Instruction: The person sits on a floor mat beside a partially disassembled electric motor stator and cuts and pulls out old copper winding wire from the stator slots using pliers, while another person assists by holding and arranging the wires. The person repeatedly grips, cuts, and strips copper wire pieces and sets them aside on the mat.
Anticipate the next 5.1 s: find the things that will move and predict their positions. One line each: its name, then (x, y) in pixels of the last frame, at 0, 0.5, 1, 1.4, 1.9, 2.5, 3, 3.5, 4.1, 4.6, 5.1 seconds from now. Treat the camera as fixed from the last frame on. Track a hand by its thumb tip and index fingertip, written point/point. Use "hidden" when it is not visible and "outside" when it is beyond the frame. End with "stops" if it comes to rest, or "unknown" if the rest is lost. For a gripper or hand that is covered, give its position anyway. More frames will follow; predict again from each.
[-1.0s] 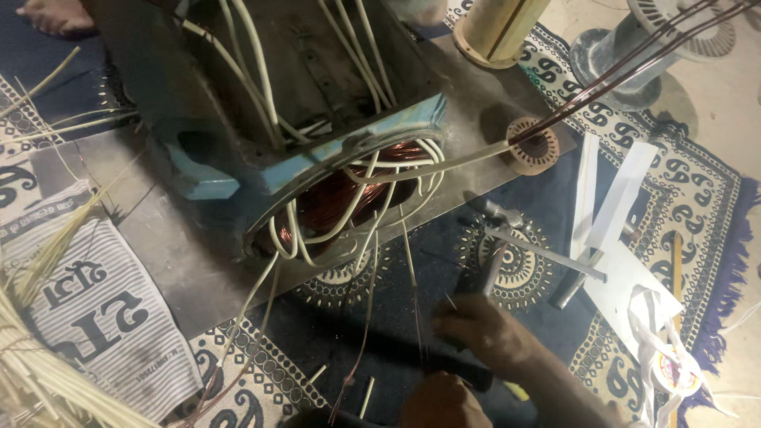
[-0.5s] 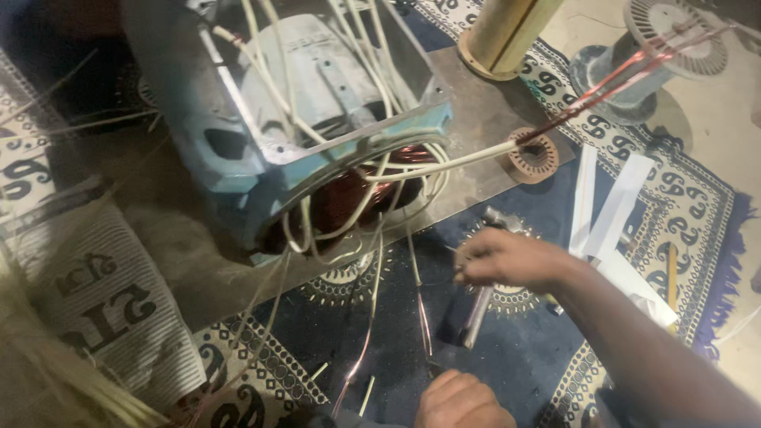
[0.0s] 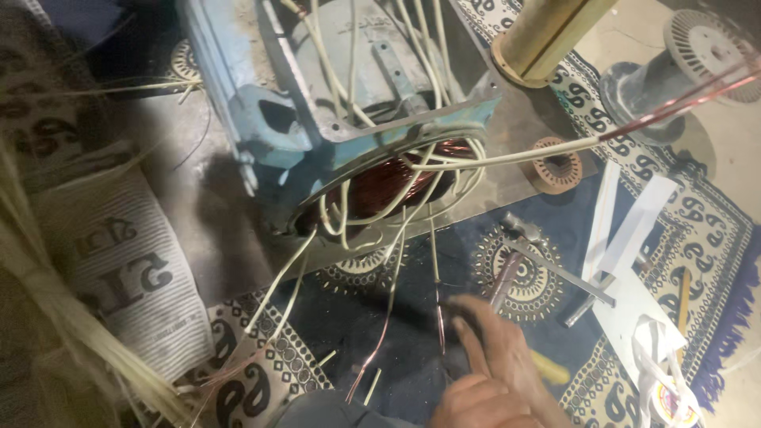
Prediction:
red-handled pliers: (452, 373) (456, 371) (463, 367) (473, 366) (481, 363) (479, 370) (478, 370) (477, 371) (468, 379) (463, 398) (456, 419)
scraper knife with yellow wrapped handle: (529, 357) (548, 313) (559, 290) (554, 240) (566, 245) (556, 231) (551, 272) (594, 264) (569, 294) (534, 316) (537, 367)
sleeved copper lead wire: (436, 279) (439, 278) (443, 278) (452, 257) (461, 265) (462, 277) (462, 275) (455, 272) (445, 283) stops
left hand: outside outside outside outside/(550, 427) outside outside outside outside outside outside (516, 419)/(520, 410)
right hand: (462, 331)/(466, 306) (474, 324)/(457, 297) (478, 331)/(449, 305) (470, 305)/(466, 294) (486, 306)/(464, 286) (473, 298)/(461, 287) (475, 339)/(464, 329) (501, 313)/(470, 313) (488, 310)/(481, 304) (471, 332)/(459, 301) (474, 356)/(461, 336)

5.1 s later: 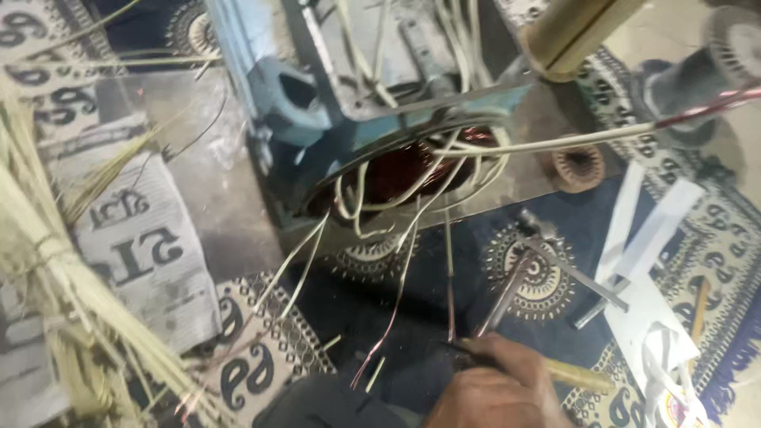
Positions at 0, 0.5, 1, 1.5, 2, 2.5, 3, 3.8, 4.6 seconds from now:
red-handled pliers: (464, 411) outside (357, 392) (388, 379) (425, 362) (426, 394) (430, 380) (422, 376) (413, 373)
scraper knife with yellow wrapped handle: (545, 366) (542, 364) (528, 385) (532, 387) (511, 374) stops
sleeved copper lead wire: (451, 273) (444, 271) (444, 271) (444, 271) (444, 271) (441, 258) (440, 267) (479, 292) (468, 214)
left hand: (524, 417)/(529, 408) outside (393, 398)/(384, 361) (404, 372)/(405, 352) (408, 341)/(407, 335) (415, 269)/(402, 270) (414, 290)/(418, 295) (420, 332)/(420, 319) (434, 181)/(427, 203)
right hand: (481, 351)/(468, 330) (480, 338)/(479, 325) (468, 342)/(469, 333) (482, 348)/(494, 332) (441, 405)/(435, 398) (441, 426)/(450, 401) (446, 392)/(461, 368) (431, 394)/(441, 382) (417, 400)/(425, 382)

